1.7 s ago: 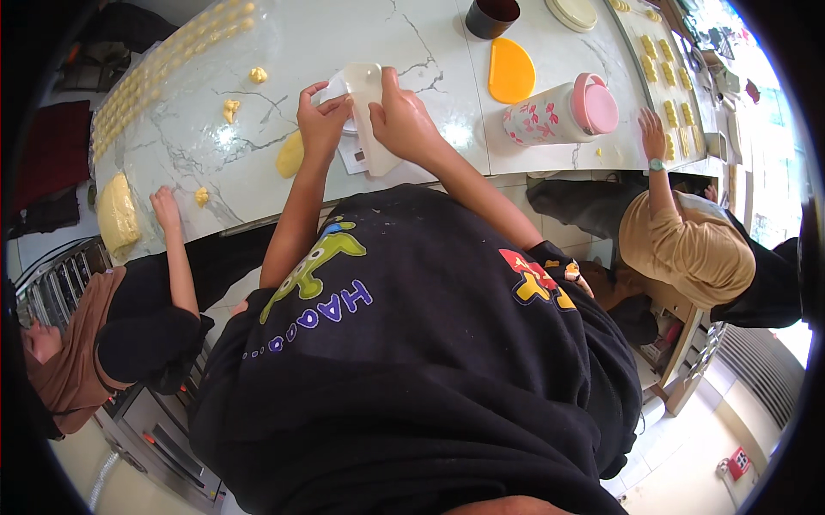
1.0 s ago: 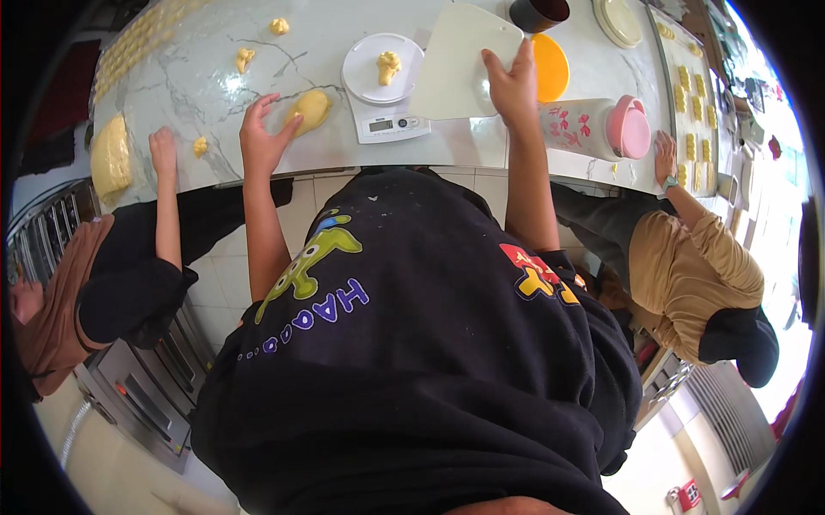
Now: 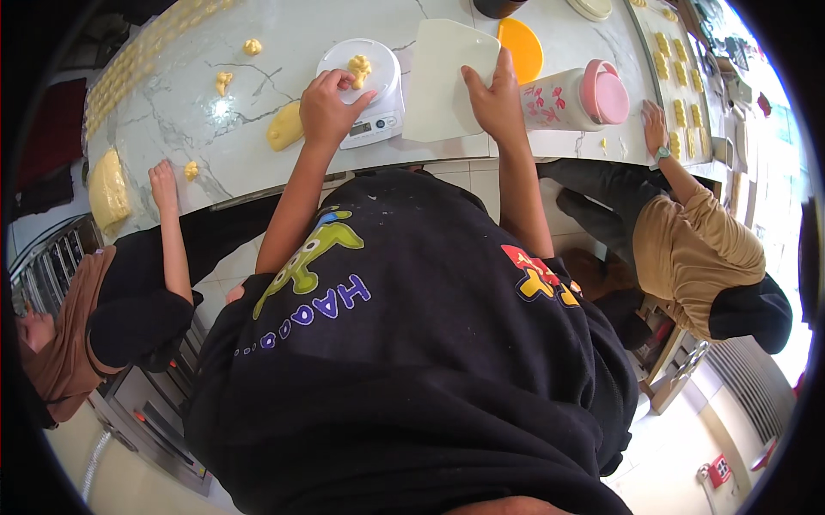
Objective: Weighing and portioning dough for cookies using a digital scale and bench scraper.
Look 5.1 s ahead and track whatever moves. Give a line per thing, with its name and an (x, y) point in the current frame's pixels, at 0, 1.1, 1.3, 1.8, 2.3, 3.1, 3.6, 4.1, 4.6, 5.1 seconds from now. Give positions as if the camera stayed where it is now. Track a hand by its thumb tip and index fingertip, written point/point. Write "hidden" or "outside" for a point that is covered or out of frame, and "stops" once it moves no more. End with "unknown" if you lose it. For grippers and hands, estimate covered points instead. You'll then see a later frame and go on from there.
white plastic bench scraper: (447, 80) (361, 100) (351, 83) (385, 87) (434, 63) (441, 72) (438, 75) (441, 84) (447, 93) (445, 90)
small yellow dough portion: (358, 71) hidden hidden (351, 72) (351, 72) (351, 72) (351, 72) (351, 72) (362, 65) (330, 62)
left hand: (372, 90)/(352, 80) (333, 77)/(319, 69) (341, 82)/(323, 72) (299, 97)/(285, 84) (279, 126)/(274, 125) (280, 111)/(269, 101) (280, 110)/(269, 100) (340, 90)/(341, 60) (352, 79)/(370, 71) (327, 69)/(327, 50)
right hand: (464, 65)/(481, 51) (372, 99)/(377, 65) (365, 91)/(371, 62) (393, 76)/(406, 43) (446, 49)/(466, 21) (456, 56)/(474, 28) (453, 61)/(472, 32) (454, 67)/(471, 39) (466, 80)/(489, 47) (458, 77)/(478, 44)

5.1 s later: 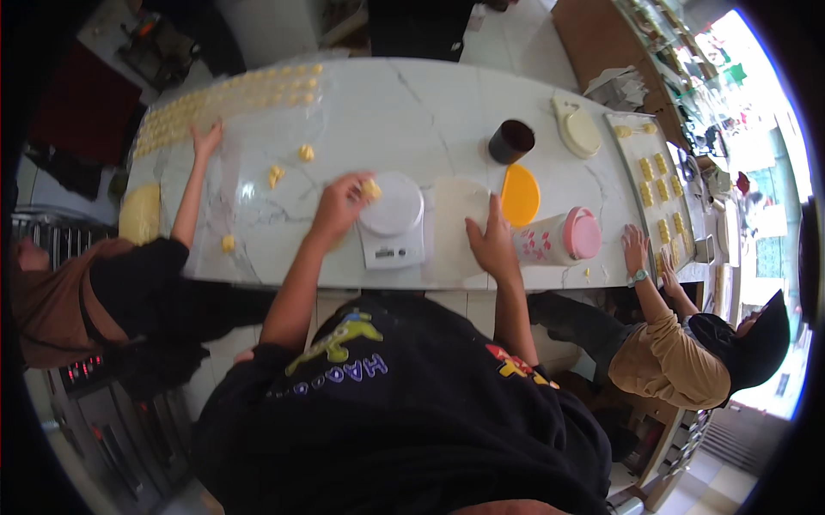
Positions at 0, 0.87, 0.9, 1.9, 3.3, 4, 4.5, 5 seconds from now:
white plastic bench scraper: (458, 229) (354, 236) (343, 239) (438, 217) (456, 254) (328, 225) (304, 205) (307, 202)
log of yellow dough: (327, 237) (322, 236) (318, 237) (312, 237) (312, 237) (312, 237) (300, 248) (309, 249)
small yellow dough portion: (371, 189) (259, 208) stops
small yellow dough portion: hidden hidden hidden (362, 198) (397, 194) (276, 190) stops
left hand: (366, 193)/(368, 176) (326, 247)/(317, 230) (323, 246)/(316, 231) (357, 194)/(357, 174) (395, 197)/(412, 187) (323, 229)/(305, 196) (328, 248)/(321, 225) (331, 250)/(324, 226)
right hand: (469, 218)/(488, 190) (365, 232)/(374, 202) (355, 235)/(363, 204) (448, 212)/(468, 196) (468, 249)/(490, 234) (339, 236)/(350, 208) (315, 226)/(315, 201) (320, 210)/(321, 187)

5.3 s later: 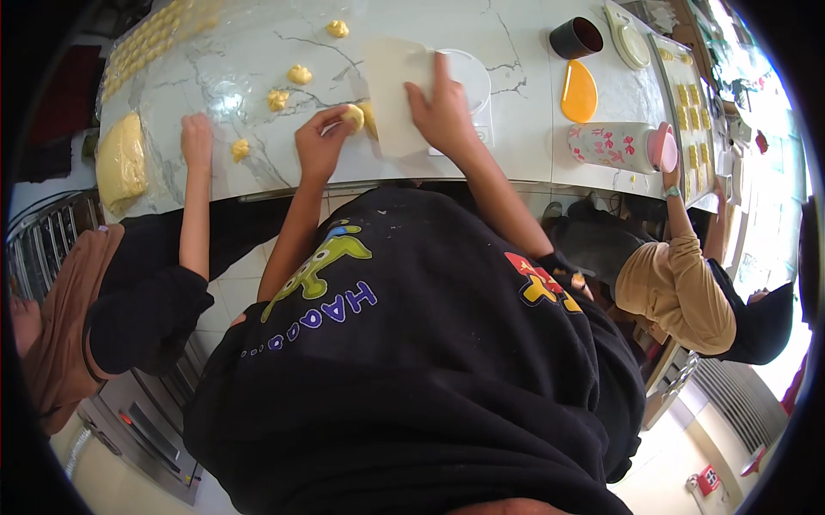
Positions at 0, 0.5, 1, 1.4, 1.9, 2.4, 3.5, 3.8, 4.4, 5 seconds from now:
white plastic bench scraper: (397, 95) (538, 119) (530, 107) (526, 96) (515, 98) (524, 117) (481, 87) (486, 107) (522, 104) (524, 113)
log of yellow dough: (369, 117) (369, 117) (376, 122) (376, 124) (399, 119) stops
small yellow dough portion: (353, 117) (455, 84) (459, 81) (459, 81) (459, 81) (466, 73) (455, 73) stops
left hand: (356, 121)/(349, 104) (456, 89)/(462, 69) (354, 129)/(386, 106) (366, 129)/(381, 107) (382, 123)/(386, 93) (456, 85)/(465, 82) (457, 81)/(457, 69) (436, 68)/(437, 58) (368, 126)/(372, 108) (379, 90)/(377, 72)
right hand: (412, 85)/(432, 57) (562, 118)/(582, 111) (549, 104)/(572, 93) (545, 94)/(567, 82) (532, 95)/(556, 80) (541, 116)/(568, 103) (495, 83)/(517, 70) (502, 94)/(523, 80) (547, 102)/(565, 91) (548, 108)/(567, 96)

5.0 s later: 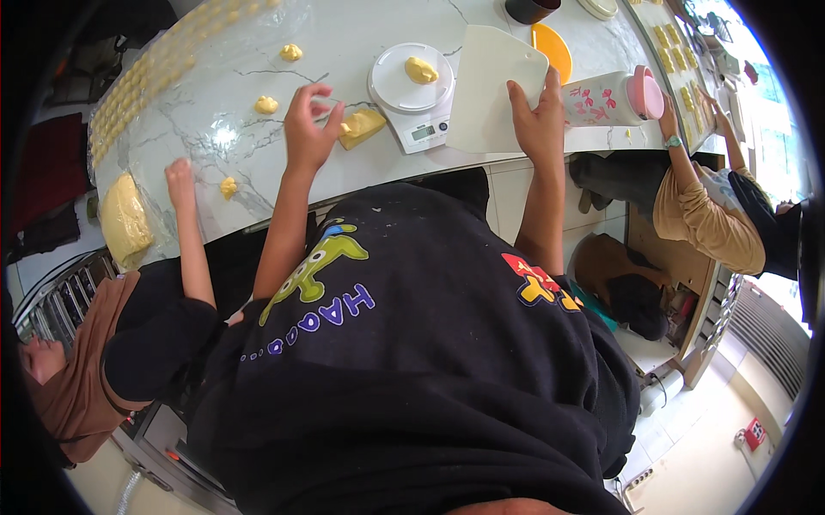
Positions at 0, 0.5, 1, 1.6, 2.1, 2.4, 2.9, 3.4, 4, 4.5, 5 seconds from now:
white plastic bench scraper: (491, 90) (460, 98) (418, 100) (418, 98) (484, 90) (510, 94) (515, 105) (510, 108) (424, 99) (414, 84) (466, 100)
left hand: (344, 102)/(338, 86) (394, 70)/(409, 56) (400, 70)/(395, 61) (403, 75)/(381, 49) (347, 102)/(343, 77) (348, 138)/(349, 113) (349, 133)/(343, 105) (412, 80)/(415, 56) (397, 68)/(398, 63) (404, 71)/(388, 53) (362, 102)/(362, 87)
right hand: (514, 80)/(531, 62) (477, 88)/(499, 65) (427, 94)/(445, 70) (429, 89)/(446, 66) (499, 79)/(524, 61) (533, 85)/(551, 74) (536, 98)/(555, 84) (534, 99)/(553, 85) (438, 96)/(459, 68) (419, 92)/(437, 65) (482, 81)/(505, 62)

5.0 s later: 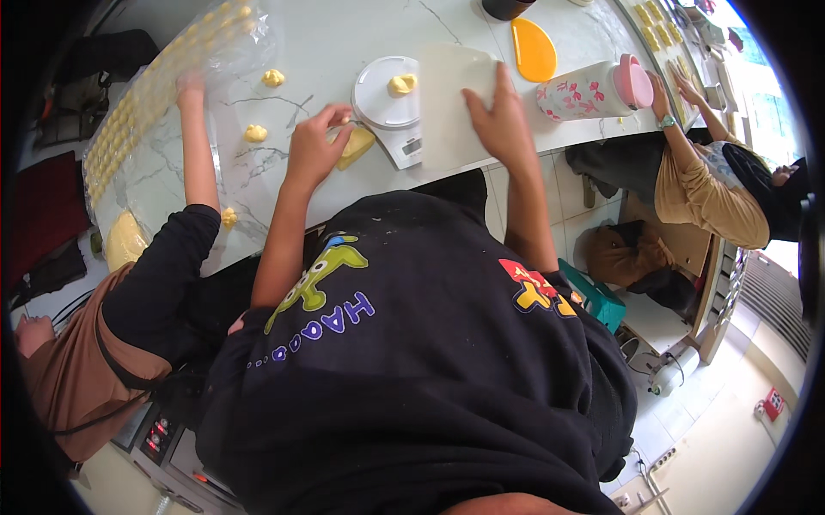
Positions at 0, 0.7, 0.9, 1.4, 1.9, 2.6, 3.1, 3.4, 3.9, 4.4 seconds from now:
white plastic bench scraper: (454, 108) (496, 102) (491, 111) (492, 101) (497, 119) (383, 146) (386, 157) (410, 140) (476, 125) (474, 122)
log of yellow dough: (356, 145) (356, 145) (356, 145) (356, 145) (356, 145) (342, 156) (354, 148) stops
small yellow dough portion: (402, 84) (402, 84) (402, 84) (402, 84) (384, 71) (253, 138) stops
small yellow dough portion: hidden hidden hidden hidden hidden hidden (330, 153) (327, 158) (390, 87) (391, 91)
left hand: (350, 120)/(349, 105) (380, 116)/(380, 86) (367, 111)/(371, 87) (332, 145)/(332, 123) (372, 79)/(381, 62) (345, 153)/(347, 125) (329, 155)/(333, 138) (321, 156)/(322, 141) (393, 104)/(388, 87) (377, 113)/(348, 67)
right hand: (467, 87)/(489, 65) (515, 92)/(533, 78) (505, 100)/(524, 83) (505, 90)/(525, 72) (513, 108)/(530, 86) (392, 133)/(402, 105) (396, 142)/(406, 111) (419, 127)/(431, 95) (493, 112)/(509, 92) (490, 109)/(505, 91)

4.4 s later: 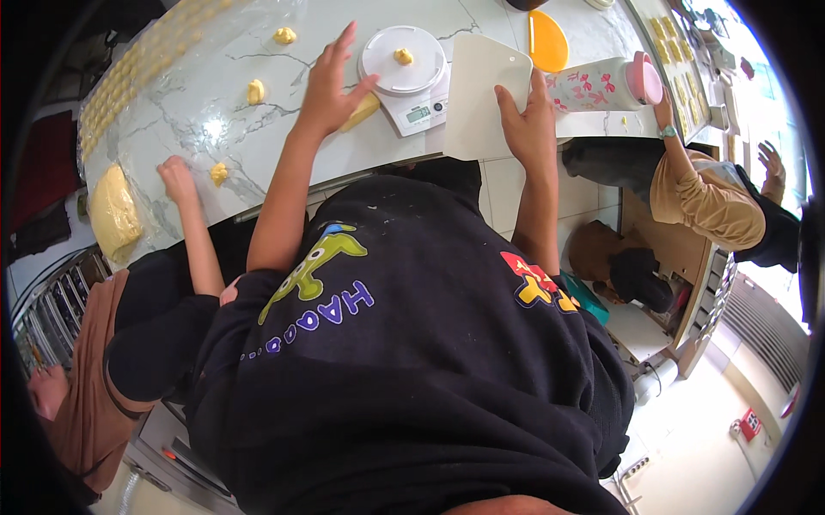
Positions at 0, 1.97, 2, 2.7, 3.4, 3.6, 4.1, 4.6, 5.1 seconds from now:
white plastic bench scraper: (483, 97) (485, 88) (495, 90) (501, 68) (294, 130) (289, 108) (510, 84) (515, 92) (506, 82)
log of yellow dough: (361, 111) hidden hidden (335, 116) (330, 112) (330, 112) (330, 112) hidden hidden
left hand: (386, 77)/(363, 29) (377, 50)/(375, 35) (386, 51)/(386, 38) (343, 125)/(324, 102) (295, 117)/(285, 105) (298, 130)/(288, 118) (392, 49)/(396, 34) (384, 54)/(372, 20) (388, 67)/(383, 37)
right hand: (501, 85)/(518, 71) (504, 77)/(525, 64) (513, 80)/(532, 69) (525, 58)/(540, 51) (309, 155)/(301, 128) (306, 125)/(303, 94) (532, 76)/(547, 64) (537, 87)/(550, 75) (530, 77)/(542, 64)

